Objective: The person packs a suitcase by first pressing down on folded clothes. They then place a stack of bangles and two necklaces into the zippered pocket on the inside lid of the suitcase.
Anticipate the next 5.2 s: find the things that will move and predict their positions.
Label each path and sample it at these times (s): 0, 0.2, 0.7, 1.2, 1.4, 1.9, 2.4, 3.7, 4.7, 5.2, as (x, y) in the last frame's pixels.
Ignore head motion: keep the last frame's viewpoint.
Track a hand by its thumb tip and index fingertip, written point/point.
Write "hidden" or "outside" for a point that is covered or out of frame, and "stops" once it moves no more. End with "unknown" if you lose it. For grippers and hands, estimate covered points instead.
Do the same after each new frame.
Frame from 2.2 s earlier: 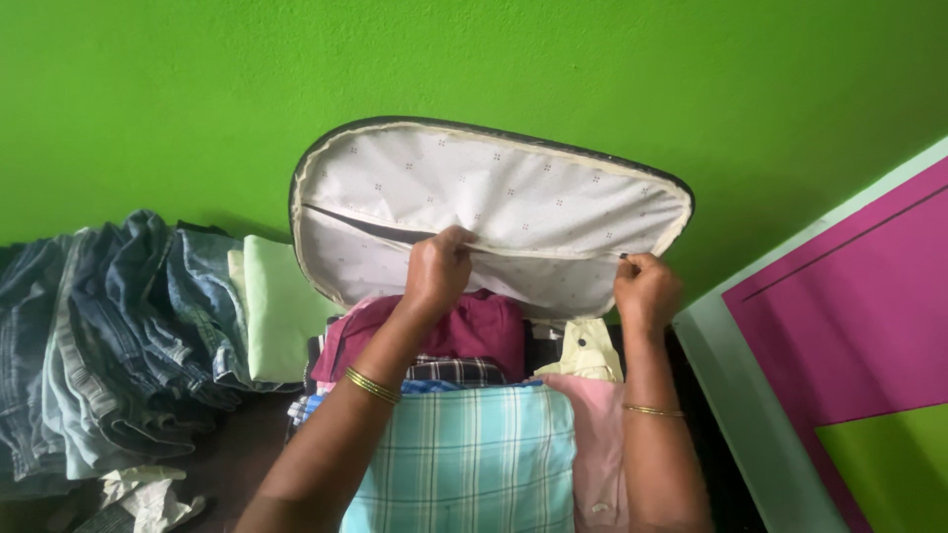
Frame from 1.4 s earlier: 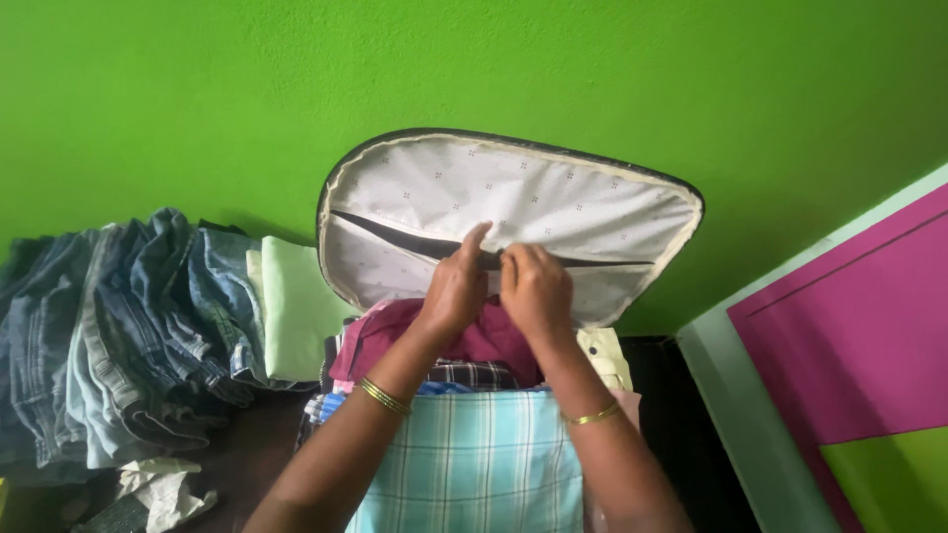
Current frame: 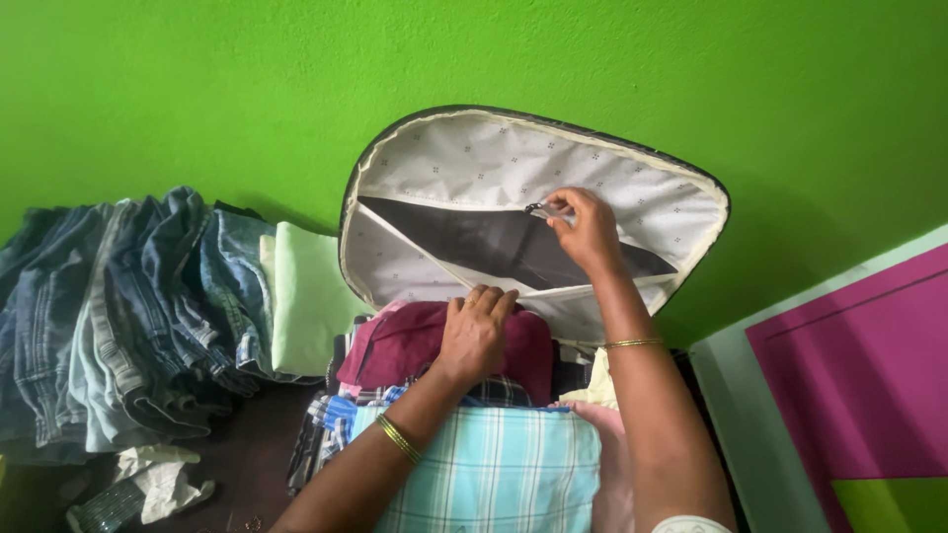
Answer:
suitcase lid with zippered white pocket: (526, 230) (525, 232) (527, 232) (527, 221) (530, 223) (526, 225) (521, 219) (498, 221) (489, 230) (489, 230)
left hand: (496, 334)/(513, 291) (495, 331)/(512, 291) (505, 301)/(515, 263) (515, 279)/(519, 226) (510, 278)/(519, 231) (510, 278)/(513, 231) (499, 280)/(511, 234) (387, 388)/(384, 342) (246, 430)/(184, 381) outside
right hand: (549, 219)/(551, 198) (531, 228)/(539, 200) (533, 239)/(549, 231) (525, 245)/(526, 237) (535, 249)/(537, 245) (671, 272)/(676, 266) (680, 286)/(685, 273) (522, 285)/(530, 252) (334, 384)/(332, 309) (136, 518)/(67, 440)

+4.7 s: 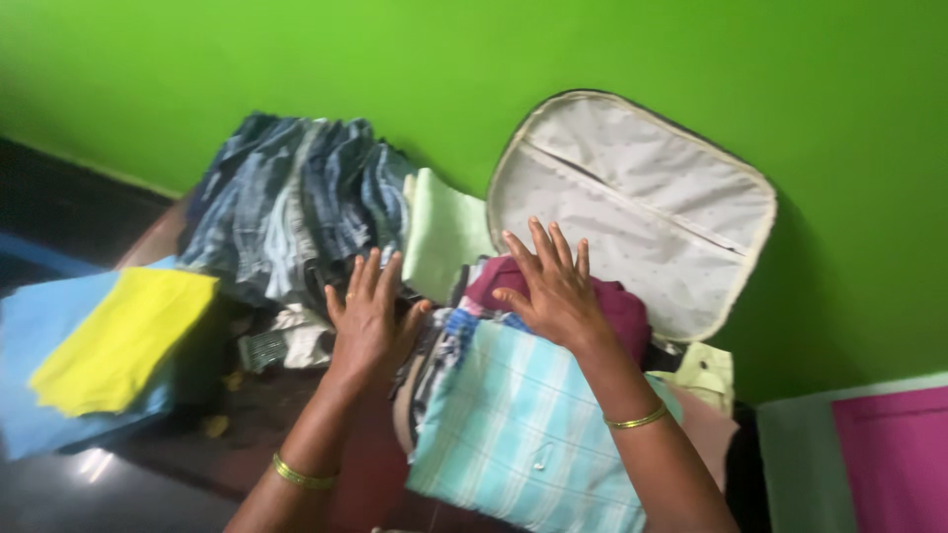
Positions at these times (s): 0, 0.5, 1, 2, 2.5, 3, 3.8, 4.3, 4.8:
stack of teal bangles: (274, 346) (274, 346) (274, 346) (274, 346) (288, 356) (361, 316) (500, 343) (574, 343) (609, 345)
stack of teal bangles: (252, 352) (252, 352) (252, 352) (252, 352) (270, 355) (330, 314) (465, 338) (540, 341) (579, 345)
crumpled white wrapping paper: (305, 336) (305, 336) (305, 336) (305, 336) (327, 354) (426, 323) (563, 337) (622, 327) (630, 324)
left hand: (423, 307)/(390, 256) (249, 332)/(206, 298) (265, 397)/(246, 356) (276, 365)/(268, 336) (268, 369)/(262, 341) (347, 340)/(329, 289) (475, 353)/(468, 308) (542, 359)/(534, 308) (584, 363)/(574, 310)
right hand: (495, 293)/(508, 231) (339, 343)/(318, 268) (286, 404)/(274, 344) (315, 409)/(309, 361) (318, 387)/(314, 352) (459, 346)/(485, 304) (491, 393)/(531, 336) (600, 384)/(628, 320) (646, 383)/(648, 310)

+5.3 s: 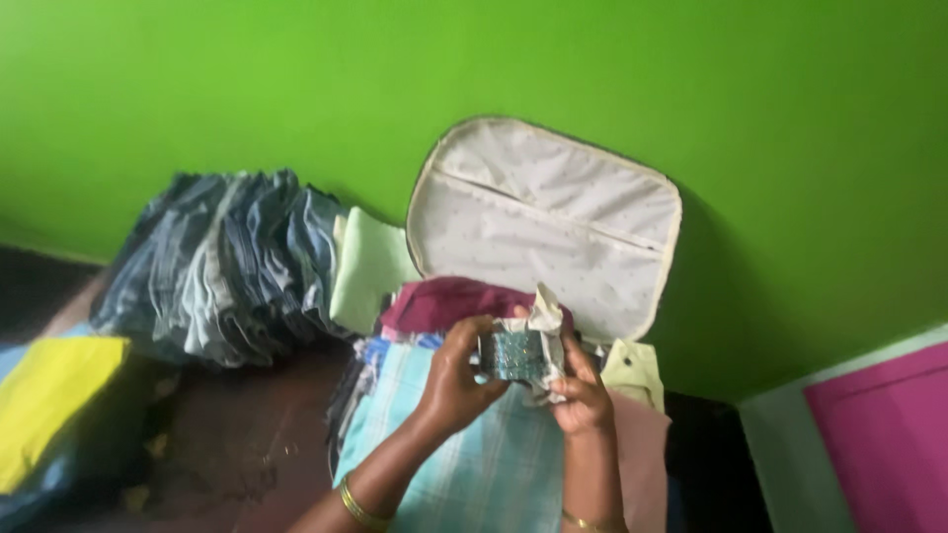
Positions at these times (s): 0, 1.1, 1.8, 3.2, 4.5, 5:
stack of teal bangles: (527, 355) (509, 338) (510, 345) (525, 354) (532, 310) (547, 314)
stack of teal bangles: (496, 355) (479, 346) (486, 350) (499, 362) (507, 312) (521, 315)
crumpled white wrapping paper: (547, 335) (528, 323) (525, 329) (506, 309) (542, 277) (551, 282)
left hand: (509, 369)/(494, 315) (489, 381)/(481, 313) (503, 380)/(499, 292) (531, 392)/(494, 315) (511, 338)/(502, 283) (528, 341)/(517, 285)
right hand: (556, 382)/(538, 305) (541, 345)/(528, 317) (539, 348)/(529, 315) (535, 318)/(510, 310) (561, 290)/(534, 269) (585, 294)/(546, 275)

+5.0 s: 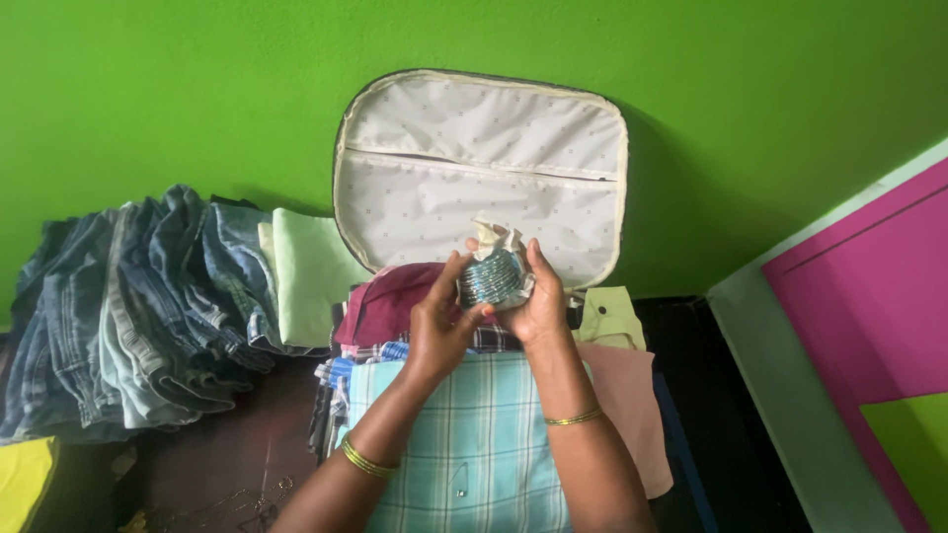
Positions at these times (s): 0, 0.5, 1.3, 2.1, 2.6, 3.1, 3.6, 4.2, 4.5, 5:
stack of teal bangles: (504, 274) (509, 279) (491, 277) (476, 310) (452, 308) (448, 298) (453, 304) (467, 289) (462, 286) (479, 270)
stack of teal bangles: (477, 283) (481, 282) (466, 283) (454, 320) (430, 312) (424, 304) (426, 309) (408, 300) (402, 298) (416, 305)
crumpled white wrapping paper: (498, 244) (504, 245) (496, 253) (453, 271) (468, 300) (412, 262) (409, 257) (420, 233) (413, 224) (394, 245)
left hand: (490, 309)/(464, 254) (494, 317)/(433, 258) (502, 321)/(439, 257) (481, 343)/(458, 267) (450, 322)/(425, 269) (450, 330)/(413, 262) (457, 333)/(421, 266) (431, 320)/(407, 265) (423, 311)/(406, 267) (432, 317)/(424, 279)
right hand: (537, 244)/(493, 232) (535, 256)/(499, 238) (504, 259)/(487, 242) (475, 277)/(455, 263) (500, 277)/(505, 257) (459, 322)/(473, 275) (453, 322)/(470, 270) (476, 303)/(484, 258) (485, 293)/(485, 258) (505, 271)/(503, 255)

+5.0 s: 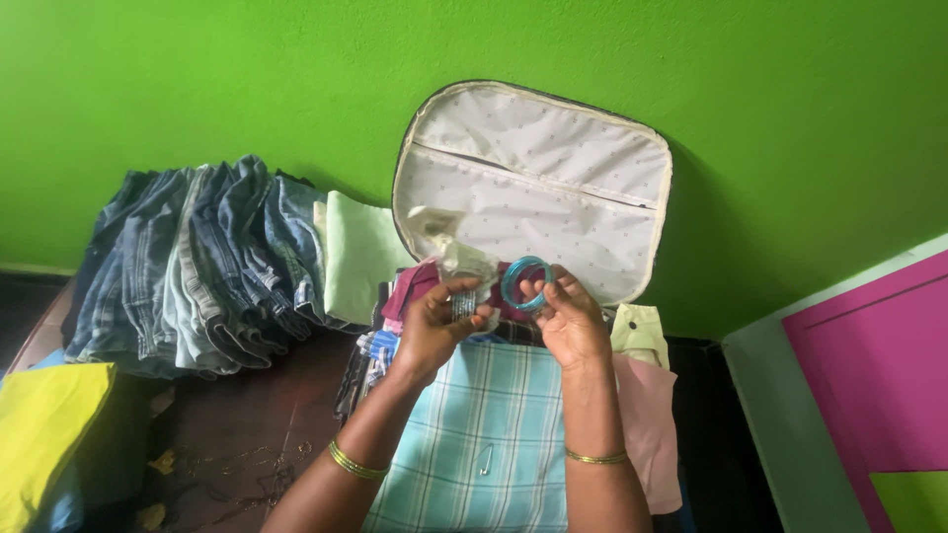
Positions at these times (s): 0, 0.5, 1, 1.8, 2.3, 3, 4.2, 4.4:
suitcase lid with zippered white pocket: (532, 191) (532, 191) (532, 191) (532, 191) (532, 191) (544, 160) stops
stack of teal bangles: (526, 283) (512, 264) (465, 286) (524, 268) (567, 229) (587, 203) (599, 200) (599, 202)
stack of teal bangles: (464, 306) (484, 338) (444, 308) (445, 220) (477, 208) (467, 195) (491, 184) hidden
crumpled white wrapping paper: (452, 249) (477, 269) (455, 266) (463, 288) (466, 282) (475, 310) stops
left hand: (477, 319)/(474, 284) (492, 360)/(510, 325) (454, 328)/(466, 289) (460, 228)/(447, 190) (493, 190)/(501, 179) (503, 187)/(505, 154) (528, 187)/(536, 165) (536, 184)/(539, 170)
right hand: (552, 286)/(549, 272) (537, 265)/(535, 259) (474, 295)/(474, 281) (542, 272)/(550, 227) (579, 229)/(594, 184) (602, 200)/(616, 164) (613, 198)/(627, 167) (612, 202)/(627, 170)

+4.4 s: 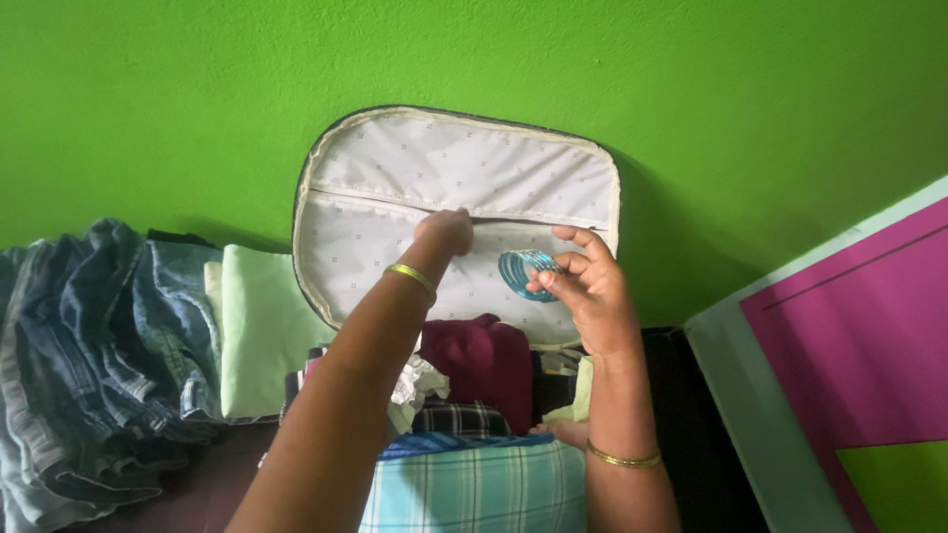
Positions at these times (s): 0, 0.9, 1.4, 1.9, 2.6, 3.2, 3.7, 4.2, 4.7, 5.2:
suitcase lid with zippered white pocket: (456, 222) (460, 265) (489, 290) (478, 282) (467, 310) (465, 300) (466, 296) (466, 298) (468, 308) (464, 288)
stack of teal bangles: (529, 274) (521, 275) (498, 253) (474, 240) (478, 263) (446, 278) hidden hidden hidden hidden
stack of teal bangles: hidden hidden hidden hidden (461, 347) (462, 350) (461, 348) (462, 348) (467, 359) (522, 327)
crumpled white wrapping paper: (416, 383) (343, 339) (363, 359) (377, 370) (412, 393) (412, 391) (413, 387) (414, 383) (410, 381) (350, 364)
left hand: (458, 232)/(461, 213) (449, 301)/(446, 278) (452, 344)/(451, 304) (468, 342)/(468, 303) (456, 314)/(463, 307) (458, 316)/(462, 310) (458, 312)/(460, 304) (461, 314)/(473, 304) (465, 313)/(478, 304) (449, 326)/(446, 302)
right hand: (543, 275)/(556, 232) (532, 273)/(541, 231) (510, 243)/(503, 204) (493, 229)/(484, 200) (493, 258)/(481, 236) (462, 280)/(440, 265) (460, 280)/(439, 264) (483, 297)/(489, 270) (476, 340)/(480, 291) (518, 321)/(517, 271)

